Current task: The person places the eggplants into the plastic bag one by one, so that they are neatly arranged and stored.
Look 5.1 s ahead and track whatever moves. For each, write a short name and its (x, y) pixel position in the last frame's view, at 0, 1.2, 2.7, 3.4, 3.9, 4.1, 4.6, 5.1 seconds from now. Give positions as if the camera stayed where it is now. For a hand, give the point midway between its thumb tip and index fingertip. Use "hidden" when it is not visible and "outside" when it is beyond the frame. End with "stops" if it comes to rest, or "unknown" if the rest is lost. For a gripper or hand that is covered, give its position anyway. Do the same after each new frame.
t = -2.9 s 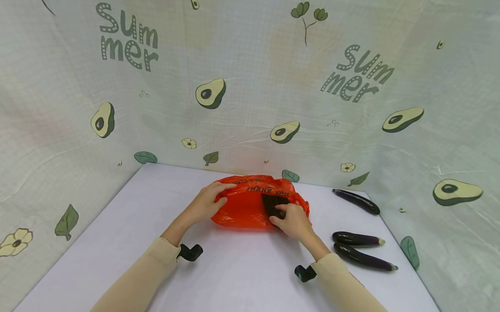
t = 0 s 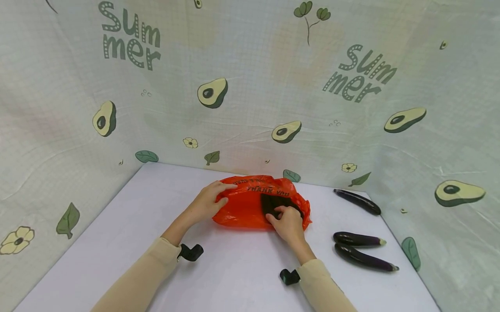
right hand: (272, 215) (337, 202) (373, 208) (373, 211) (369, 213) (368, 213) (365, 216) (367, 212)

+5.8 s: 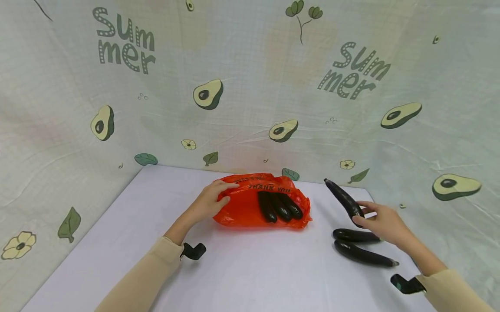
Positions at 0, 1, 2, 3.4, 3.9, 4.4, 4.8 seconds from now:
dark purple eggplant: (345, 201) (301, 221) (276, 210) (262, 207) (260, 206) (256, 206) (255, 206)
right hand: (360, 214) (314, 236) (284, 219) (271, 217) (268, 217) stops

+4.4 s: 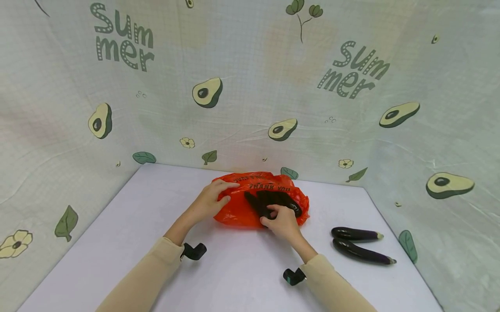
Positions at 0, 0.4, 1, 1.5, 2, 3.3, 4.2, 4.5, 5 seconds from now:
right hand: (265, 215) (264, 216) (261, 215) (260, 215) (258, 214) (257, 211) (316, 209) (338, 216) (354, 227)

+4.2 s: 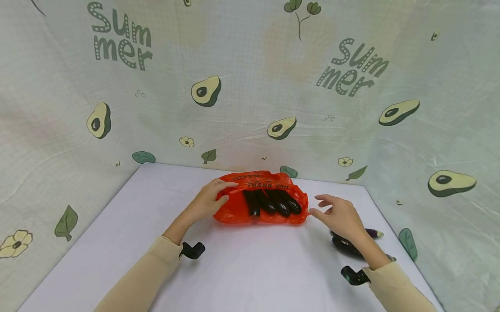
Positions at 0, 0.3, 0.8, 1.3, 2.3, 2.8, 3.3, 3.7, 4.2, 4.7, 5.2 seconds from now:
dark purple eggplant: (369, 233) (369, 233) (369, 233) (347, 230) (339, 218) (336, 215) (335, 212) (336, 212) (335, 208) (326, 210) (314, 220)
right hand: (316, 207) (338, 214) (354, 225) (349, 229) (338, 224) (340, 221) (341, 220) (342, 220) (342, 216) (335, 222) (319, 230)

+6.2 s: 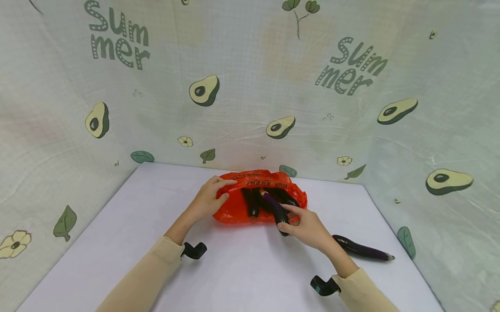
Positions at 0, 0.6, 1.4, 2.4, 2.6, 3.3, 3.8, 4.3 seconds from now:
dark purple eggplant: (276, 210) (260, 205) (249, 203) (244, 204) stops
right hand: (282, 218) (264, 209) (250, 208) (247, 213) stops

